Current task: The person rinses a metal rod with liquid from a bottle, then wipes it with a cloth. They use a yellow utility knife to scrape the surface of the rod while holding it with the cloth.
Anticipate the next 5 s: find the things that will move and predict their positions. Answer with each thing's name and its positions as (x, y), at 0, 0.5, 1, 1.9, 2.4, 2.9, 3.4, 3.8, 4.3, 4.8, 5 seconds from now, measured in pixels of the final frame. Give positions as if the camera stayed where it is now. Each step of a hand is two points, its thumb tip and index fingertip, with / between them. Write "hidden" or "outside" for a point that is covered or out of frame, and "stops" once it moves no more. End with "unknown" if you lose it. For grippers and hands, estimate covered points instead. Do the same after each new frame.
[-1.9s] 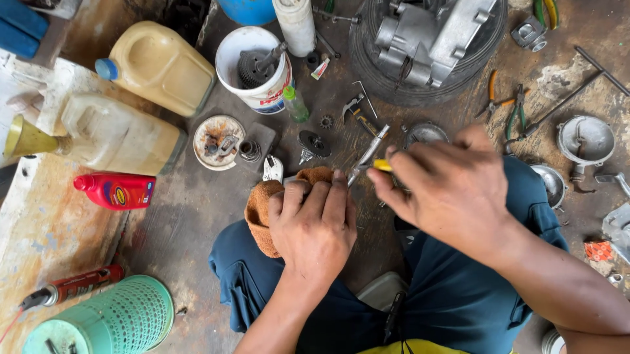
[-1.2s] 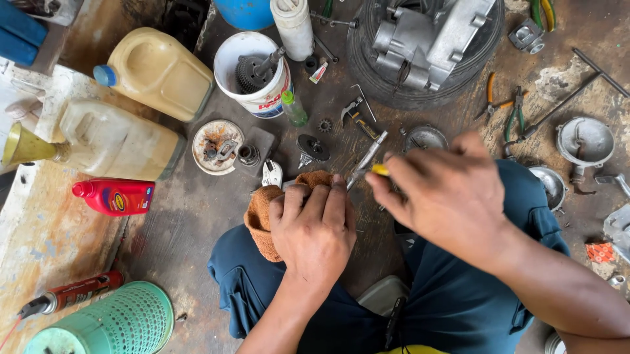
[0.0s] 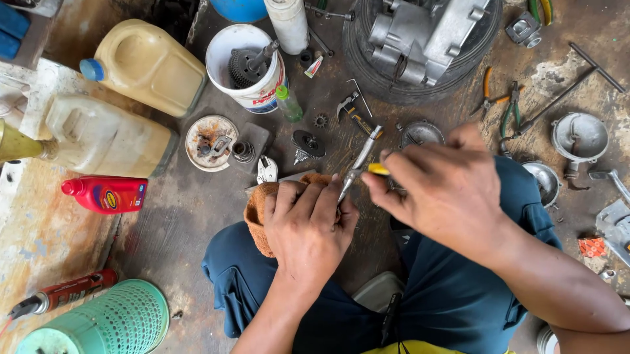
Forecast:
bent metal rod: (343, 192) (341, 198) (343, 200) (346, 202) stops
orange cloth: (268, 209) (298, 205) (334, 210) (356, 227) (356, 230) (357, 228) (359, 230) (360, 228) (361, 229) (361, 228) (362, 237)
yellow utility knife: (384, 170) (386, 173) (387, 176) (389, 180) (385, 182) (388, 178) (384, 185) (386, 184) stops
left hand: (341, 196)/(336, 176) (343, 205)/(339, 188) (351, 212)/(344, 191) (347, 217)/(357, 213) (344, 214)/(356, 212) (346, 222)/(355, 212) (348, 221)/(357, 212) (348, 219)/(357, 210) (350, 222)/(358, 213) (350, 220)/(359, 209) (347, 215)/(359, 216)
right hand: (373, 164)/(401, 172) (375, 168)/(400, 176) (371, 172)/(394, 176) (370, 176)/(402, 185) (368, 178)/(399, 190) (377, 174)/(406, 180) (374, 181)/(397, 183) (378, 179)/(397, 182) (380, 173)/(406, 179) (375, 179)/(399, 184) (378, 177)/(402, 181)

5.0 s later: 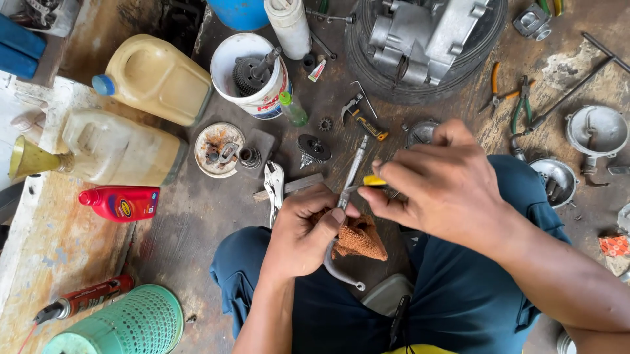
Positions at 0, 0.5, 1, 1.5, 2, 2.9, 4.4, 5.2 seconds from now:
bent metal rod: (341, 205) (335, 215) (349, 209) (361, 219) (369, 204) (339, 192) (343, 187) (336, 186)
orange cloth: (356, 237) (359, 246) (377, 238) (385, 242) (359, 201) (344, 205) (325, 200) (327, 192)
yellow utility knife: (380, 181) (409, 155) (386, 168) (386, 173) (399, 153) (379, 185) (382, 171) (382, 172)
left hand: (340, 216)/(353, 216) (334, 219)/(354, 221) (345, 221)/(362, 228) (358, 207)/(371, 236) (360, 208)/(360, 180) (347, 193)/(348, 171) (352, 191)/(346, 169) (341, 189)/(344, 165)
right hand: (370, 177)/(393, 180) (389, 161)/(398, 154) (361, 194)/(356, 179) (357, 197)/(358, 201) (371, 172)/(373, 176) (369, 190)/(339, 161) (354, 198)/(352, 168) (374, 179)/(370, 156)

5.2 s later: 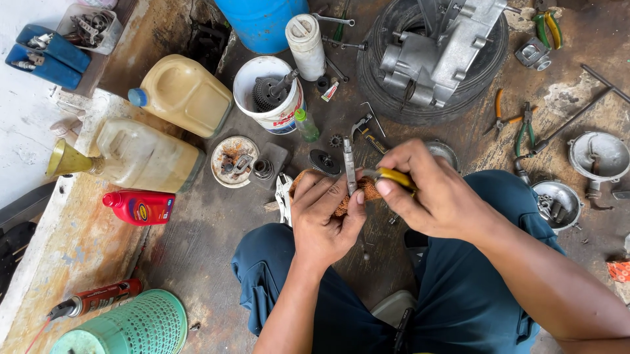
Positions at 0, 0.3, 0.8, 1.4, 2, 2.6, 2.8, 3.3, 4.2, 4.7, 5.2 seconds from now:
bent metal rod: (352, 190) (350, 188) (345, 183) (349, 185) (351, 183) (354, 185) (355, 185) (354, 189) (357, 199) stops
orange cloth: (345, 195) (342, 188) (342, 187) (333, 179) (324, 178) (318, 179) (318, 179) (321, 185) (354, 206) (367, 213) (368, 215)
yellow utility knife: (396, 178) (408, 205) (463, 145) (443, 204) (442, 202) (452, 188) (451, 189) (453, 167) (451, 163) (452, 165) (451, 172)
left hand: (357, 193)/(361, 171) (355, 187)/(358, 168) (353, 184)/(350, 165) (356, 183)/(352, 171) (355, 182)/(355, 171) (357, 184)/(357, 174) (359, 185)/(359, 177) (357, 188)/(361, 177) (363, 199)/(369, 193) (364, 204)/(372, 201) (361, 202)/(370, 199)
right hand: (388, 185)/(385, 163) (395, 173)/(398, 155) (395, 188)/(380, 148) (380, 190)/(384, 170) (377, 189)/(382, 180) (380, 183)/(386, 176) (380, 183)/(385, 177) (380, 182)/(389, 173) (383, 186)/(389, 174) (383, 190)/(387, 178) (379, 187)/(384, 178)

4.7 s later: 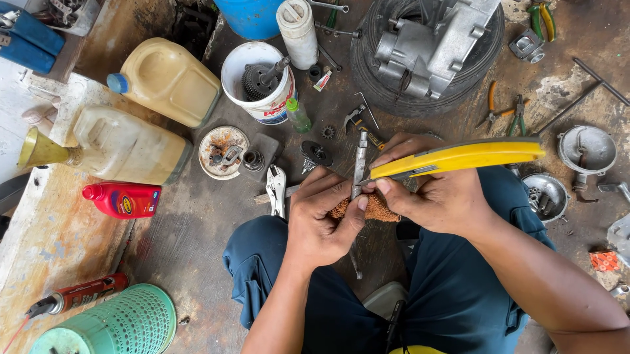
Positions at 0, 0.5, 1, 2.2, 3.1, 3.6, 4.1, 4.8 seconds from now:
orange cloth: (366, 206) (367, 209) (369, 213) (373, 216) (376, 221) stops
yellow utility knife: (455, 157) (454, 164) (452, 175) (471, 172) (470, 173) (467, 172) (472, 172) (474, 176)
left hand: (363, 197)/(371, 194) (360, 195)/(369, 192) (363, 197)/(373, 195) (368, 208)/(375, 198) (370, 214)/(380, 203) stops
right hand: (382, 183)/(387, 170) (379, 179)/(384, 170) (379, 182)/(377, 172) (385, 177)/(396, 154) (385, 177)/(400, 156) (382, 182)/(390, 159) (387, 178)/(396, 156) (386, 177)/(396, 158)

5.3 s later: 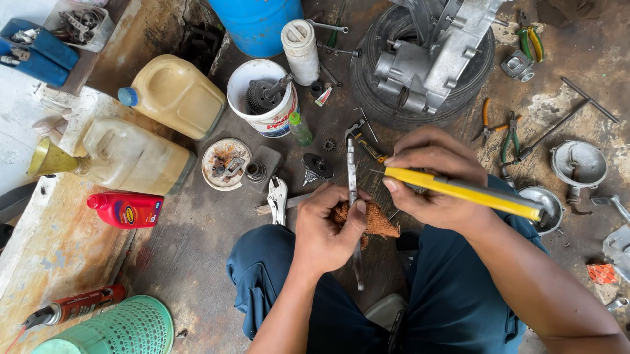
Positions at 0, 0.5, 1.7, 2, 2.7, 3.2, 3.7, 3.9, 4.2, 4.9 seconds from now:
orange cloth: (369, 219) (371, 224) (344, 217) (343, 216) (345, 217) (344, 217) (345, 216) (345, 214) (373, 221) (367, 211)
yellow utility knife: (461, 192) (439, 211) (443, 225) (444, 223) (442, 223) (446, 222) (445, 227) (449, 221) (481, 183) (444, 182)
left hand: (360, 211)/(364, 203) (360, 197)/(354, 218) (365, 201)/(352, 221) (363, 200)/(351, 219) (364, 200)/(353, 222) (365, 200)/(352, 222) (364, 202)/(355, 219) (365, 202)/(355, 217) (355, 198)/(364, 210) (341, 195)/(359, 197)
right hand: (384, 180)/(392, 162) (377, 191)/(379, 184) (380, 202)/(385, 202) (377, 203)/(387, 202) (379, 204)/(385, 201) (383, 199)/(392, 200) (380, 205)/(391, 206) (381, 203)/(400, 206) (413, 170)/(419, 163) (394, 155)/(382, 137)

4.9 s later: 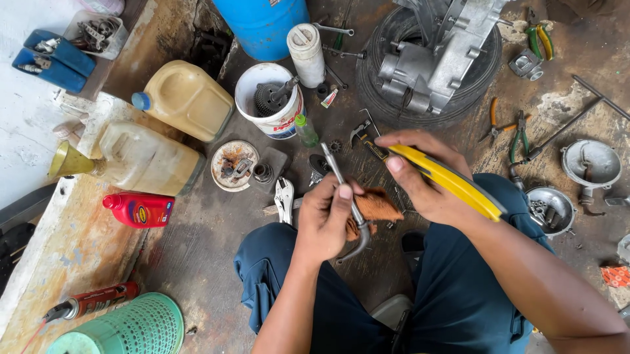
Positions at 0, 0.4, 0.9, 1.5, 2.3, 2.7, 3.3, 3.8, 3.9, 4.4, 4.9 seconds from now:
bent metal rod: (352, 204) (336, 190) (335, 191) (334, 189) (312, 174) (328, 167) (334, 167) (343, 171) (344, 172) (341, 171) (337, 159)
orange cloth: (370, 208) (347, 201) (348, 201) (349, 197) (325, 184) (328, 179) (336, 178) (347, 180) (348, 181) (345, 180) (321, 174)
yellow utility knife: (445, 179) (422, 191) (413, 201) (450, 194) (381, 212) (412, 184) (423, 180) (443, 175) (444, 174) (440, 173) (431, 172)
left hand: (344, 193)/(362, 195) (324, 173)/(343, 179) (321, 172)/(341, 177) (320, 172)/(340, 177) (289, 163)/(300, 173) (272, 168)/(314, 154) (328, 174)/(325, 159) (325, 179)/(334, 155) (325, 179)/(333, 155) (324, 178)/(333, 160) (301, 169)/(296, 146)
right hand: (396, 153)/(384, 136) (376, 173)/(363, 156) (362, 190)/(352, 169) (406, 175)/(396, 158) (348, 230)/(350, 207) (371, 178)/(376, 172) (384, 168)/(388, 164) (402, 153)/(404, 159) (402, 151)/(402, 160) (399, 157)/(394, 160) (389, 158)/(389, 158)

